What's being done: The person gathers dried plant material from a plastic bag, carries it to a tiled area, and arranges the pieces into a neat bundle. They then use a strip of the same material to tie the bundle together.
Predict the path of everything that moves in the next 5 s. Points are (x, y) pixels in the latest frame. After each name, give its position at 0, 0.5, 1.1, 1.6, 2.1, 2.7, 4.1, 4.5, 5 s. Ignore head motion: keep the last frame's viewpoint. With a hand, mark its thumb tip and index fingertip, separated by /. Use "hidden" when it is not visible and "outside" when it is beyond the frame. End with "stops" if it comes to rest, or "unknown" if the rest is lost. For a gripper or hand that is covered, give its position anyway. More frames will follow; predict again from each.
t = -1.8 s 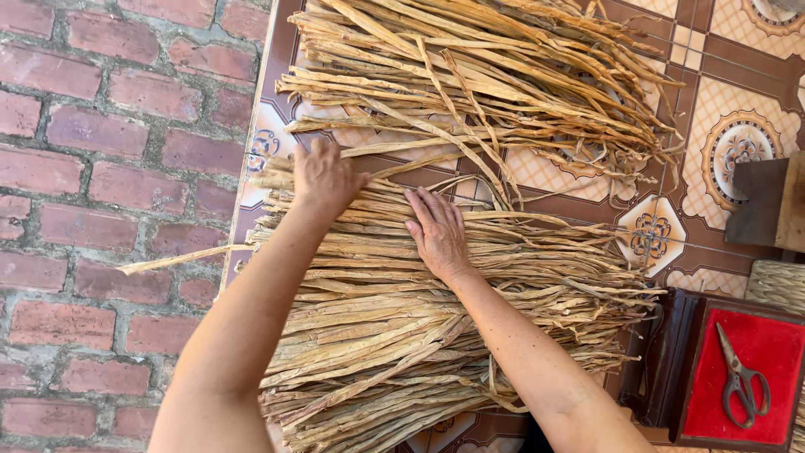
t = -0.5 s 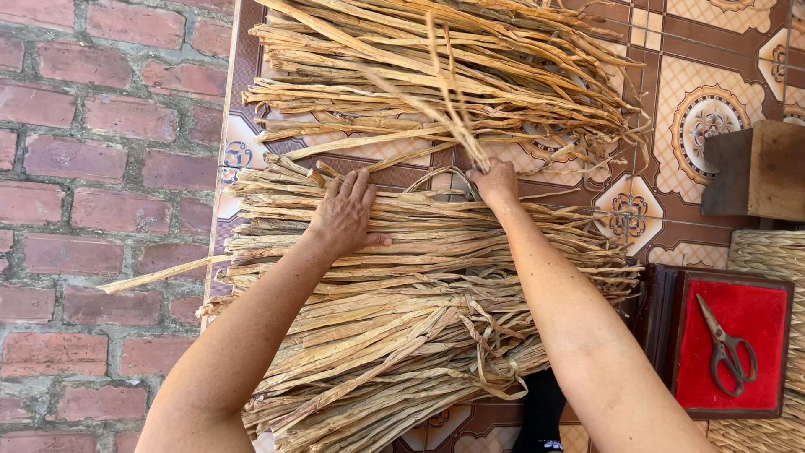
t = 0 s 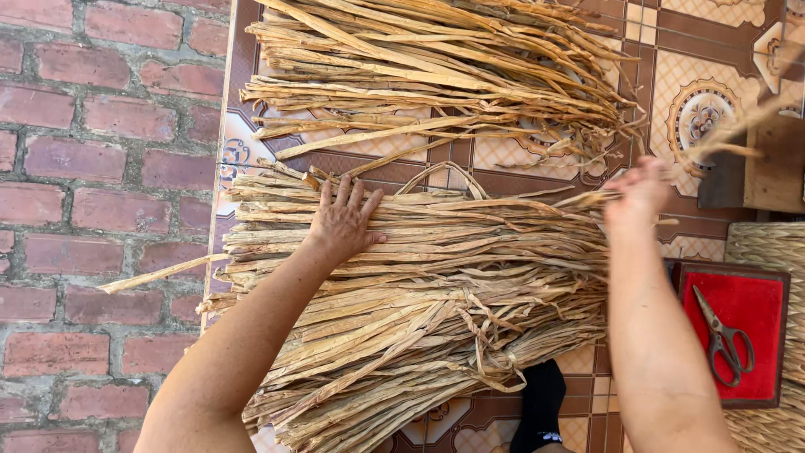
loose pile of tan dried stalks: (415, 233) (415, 233) (407, 232) (413, 232) (408, 205) (405, 199) (423, 206) stops
twisted dried binding strip: (660, 174) (802, 52) (317, 114) stops
single long pale dried stalk: (189, 264) (189, 264) (189, 264) (189, 264) (189, 264) (181, 226) hidden hidden (347, 214)
left hand: (388, 239)/(378, 190) (387, 240)/(378, 190) (352, 203)/(358, 166) (296, 144)/(293, 124) (215, 209)/(211, 207) (156, 237)/(151, 247) (308, 206)/(312, 179) (302, 165)/(305, 154) (249, 149)/(261, 139)
right hand: (662, 156)/(643, 161) outside (398, 210)/(399, 185) (409, 199)/(414, 164) (410, 234)/(395, 198) (415, 256)/(410, 218) (417, 257)/(409, 233) (417, 233)/(425, 192) (418, 237)/(425, 197)

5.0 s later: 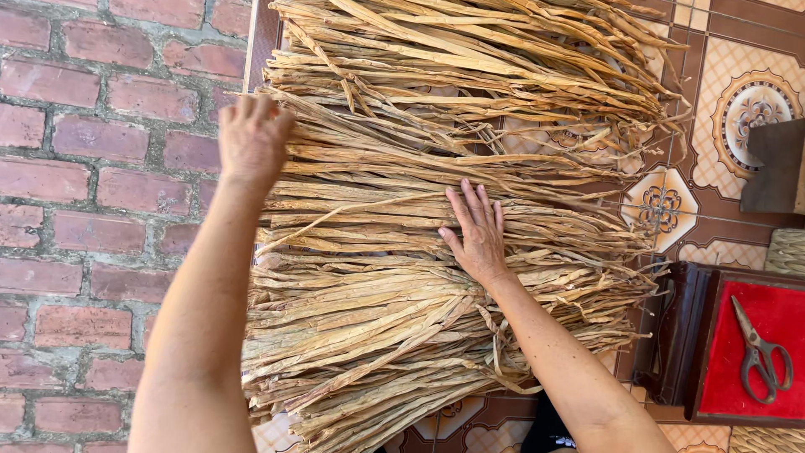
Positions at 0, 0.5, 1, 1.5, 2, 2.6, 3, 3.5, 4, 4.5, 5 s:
loose pile of tan dried stalks: (440, 201) (435, 199) (431, 196) (442, 196) (435, 185) (423, 193) (426, 197) (444, 148) (437, 148) (447, 164) (447, 164)
loose pile of golden dried stalks: (472, 57) (472, 57) (472, 57) (472, 57) (471, 33) (462, 47) (473, 45) stops
tied bundle of pale dried stalks: (434, 308) (434, 308) (434, 308) (434, 308) (434, 308) (434, 308) (434, 308) (434, 308) (439, 293) (427, 295) (441, 327)
left hand: (271, 134)/(283, 124) (363, 99)/(328, 94) (311, 77)/(297, 87) (292, 90)/(232, 34) (395, 191)/(387, 141) (397, 187)/(388, 139) (402, 179)/(394, 129) (417, 118)/(404, 76) (413, 120)/(402, 77) (399, 266)/(392, 237) (432, 327)/(433, 297)
right hand: (439, 231)/(449, 190) (436, 229)/(447, 189) (439, 230)/(448, 190) (449, 204)/(462, 163) (473, 91)/(499, 42) (463, 94)/(470, 51) (474, 226)/(470, 190) (483, 234)/(499, 200) (476, 290)/(489, 268) (476, 290)/(485, 275) (524, 301)/(518, 289)

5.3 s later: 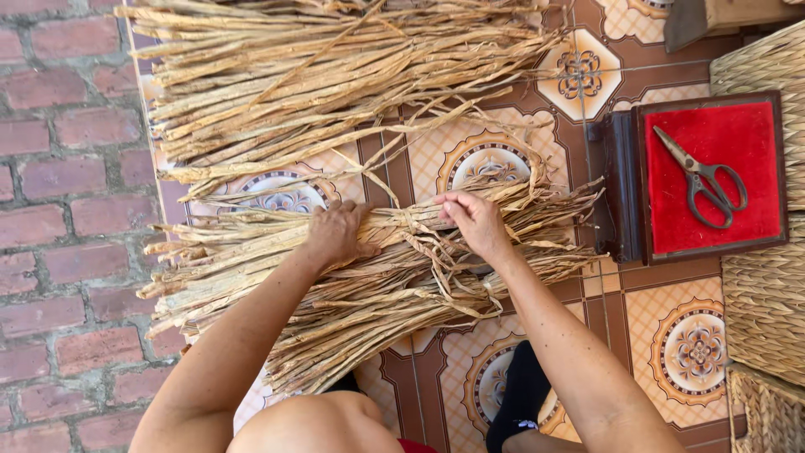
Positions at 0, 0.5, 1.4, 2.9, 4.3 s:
tied bundle of pale dried stalks: (371, 229) (348, 212) (355, 192) (387, 6) (517, 75)
left hand: (377, 254)/(368, 203) (348, 212)/(345, 192) (393, 185)/(385, 163) outside (523, 118)/(526, 40)
right hand: (448, 203)/(438, 198) (413, 251)/(407, 247) (404, 239)/(403, 209) (428, 277)/(427, 229) (471, 177)/(463, 162)

